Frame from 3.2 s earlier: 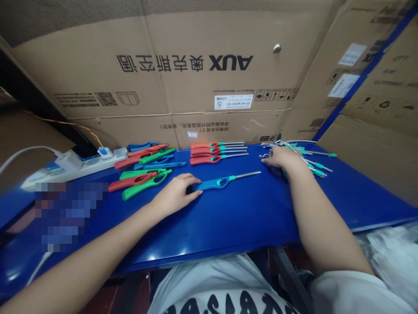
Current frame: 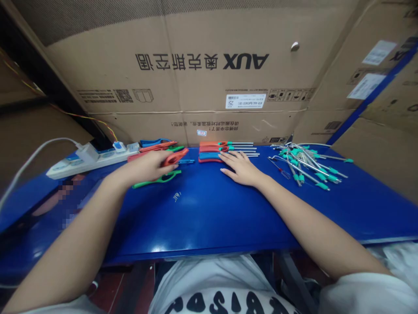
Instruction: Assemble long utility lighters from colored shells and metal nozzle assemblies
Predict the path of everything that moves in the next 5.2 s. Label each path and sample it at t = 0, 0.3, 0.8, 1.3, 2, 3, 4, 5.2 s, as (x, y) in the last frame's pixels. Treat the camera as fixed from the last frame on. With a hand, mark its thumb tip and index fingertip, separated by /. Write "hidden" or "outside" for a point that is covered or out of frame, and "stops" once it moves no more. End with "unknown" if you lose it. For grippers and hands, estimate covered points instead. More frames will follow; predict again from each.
orange-red lighter shell cover half: (168, 160) (204, 182) (217, 191) (215, 186) (217, 183) (210, 178) (210, 172) (210, 172)
red lighter shell base half: (168, 162) (204, 184) (217, 194) (215, 189) (218, 186) (216, 192) (213, 184) (208, 185)
metal nozzle assembly with teal collar and wires: hidden hidden hidden hidden hidden hidden (299, 170) (231, 166)
left hand: (182, 163)/(177, 161) (209, 187)/(213, 177) (220, 202)/(222, 179) (209, 194)/(211, 187) (209, 190)/(212, 182) (208, 178)/(208, 178) (209, 190)/(208, 187) (202, 191)/(203, 185)
right hand: (222, 170)/(216, 157) (220, 170)/(216, 156) (222, 182)/(221, 176) (225, 197)/(226, 185) (229, 190)/(232, 183) (222, 195)/(228, 195) (295, 166)/(297, 165) (228, 168)/(226, 167)

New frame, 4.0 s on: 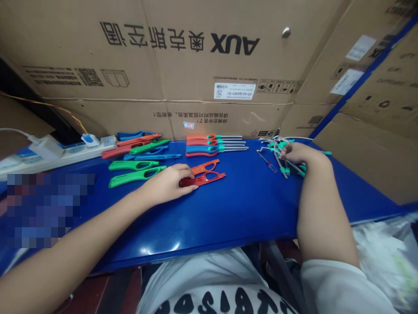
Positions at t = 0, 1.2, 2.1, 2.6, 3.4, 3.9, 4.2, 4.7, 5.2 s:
metal nozzle assembly with teal collar and wires: (285, 163) (220, 160) (219, 166) (225, 176) (224, 178) (223, 178) (222, 180) (220, 183) (217, 182)
left hand: (197, 186)/(196, 183) (189, 187)/(191, 181) (198, 174)/(199, 158) (200, 174)/(202, 173) (196, 179)/(200, 179) (196, 180)/(199, 182) (194, 181)/(199, 183) (194, 182)/(199, 184) (193, 183)/(198, 186)
right hand: (281, 160)/(283, 158) (217, 162)/(215, 162) (217, 168)/(214, 169) (225, 179)/(225, 177) (224, 179)/(225, 180) (225, 177)/(227, 182) (223, 181)/(225, 182) (218, 185)/(226, 183) (211, 186)/(210, 185)

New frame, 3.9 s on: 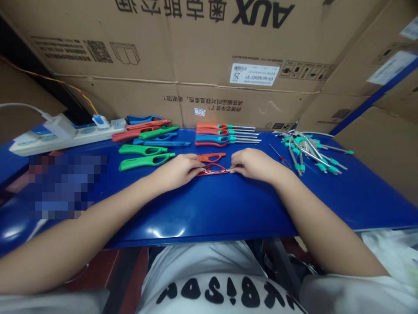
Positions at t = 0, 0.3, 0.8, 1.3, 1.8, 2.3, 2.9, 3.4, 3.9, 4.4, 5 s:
red lighter shell base half: (207, 171) (207, 172) (205, 174) (205, 175) (204, 175) (205, 176) (204, 177) (209, 179) (208, 179) (208, 180) (207, 175)
left hand: (204, 169)/(207, 171) (202, 170)/(207, 172) (202, 172)/(206, 174) (201, 172)/(205, 176) (200, 172)/(203, 178) (199, 174)/(200, 177) (202, 181)/(206, 175) (213, 173)/(212, 175) (211, 174)/(210, 175) (211, 172)/(211, 175) (206, 168)/(208, 170)
right hand: (234, 169)/(235, 174) (232, 173)/(233, 174) (226, 177)/(235, 175) (219, 177)/(218, 176) (226, 180)/(221, 178) (225, 181)/(221, 180) (219, 175)/(223, 175) (220, 176)/(222, 174) (217, 174)/(218, 177) (217, 174)/(219, 178) (223, 177)/(220, 177)

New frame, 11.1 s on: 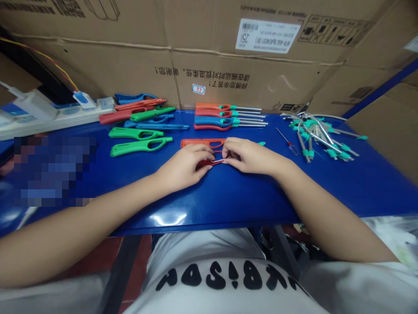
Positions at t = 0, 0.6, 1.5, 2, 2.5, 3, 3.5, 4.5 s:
metal nozzle assembly with teal collar and wires: (233, 156) (233, 156) (232, 156) (232, 155) (232, 155) (233, 157) (234, 157) (241, 158)
left hand: (212, 164)/(217, 163) (211, 165)/(215, 167) (210, 165)/(217, 165) (210, 163)/(218, 163) (211, 162)/(219, 163) (206, 165)/(219, 164) (210, 167)/(217, 167) (213, 163)/(217, 153)
right hand: (226, 161)/(225, 160) (226, 159)/(224, 161) (226, 159)/(224, 164) (228, 158)/(223, 162) (228, 157)/(222, 162) (224, 158)/(222, 163) (227, 161)/(225, 161) (241, 156)/(233, 149)

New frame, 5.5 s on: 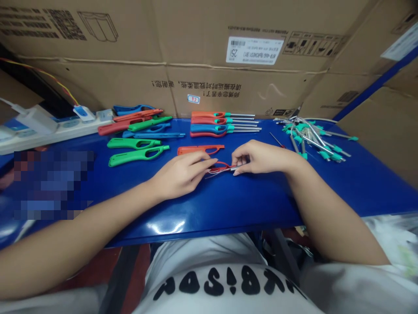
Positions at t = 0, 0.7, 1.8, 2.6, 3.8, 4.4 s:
red lighter shell base half: (212, 169) (207, 162) (207, 167) (208, 174) stops
metal nozzle assembly with teal collar and wires: (236, 167) (236, 157) (234, 162) (229, 171) stops
left hand: (206, 170)/(219, 163) (204, 162)/(214, 153) (208, 166)/(215, 159) (208, 170)/(215, 166) (206, 180)/(215, 180) (207, 181)/(211, 182)
right hand: (234, 176)/(235, 172) (229, 165)/(226, 163) (227, 169)/(228, 170) (226, 176)/(221, 173) (224, 176)/(224, 175) (222, 177)/(231, 182)

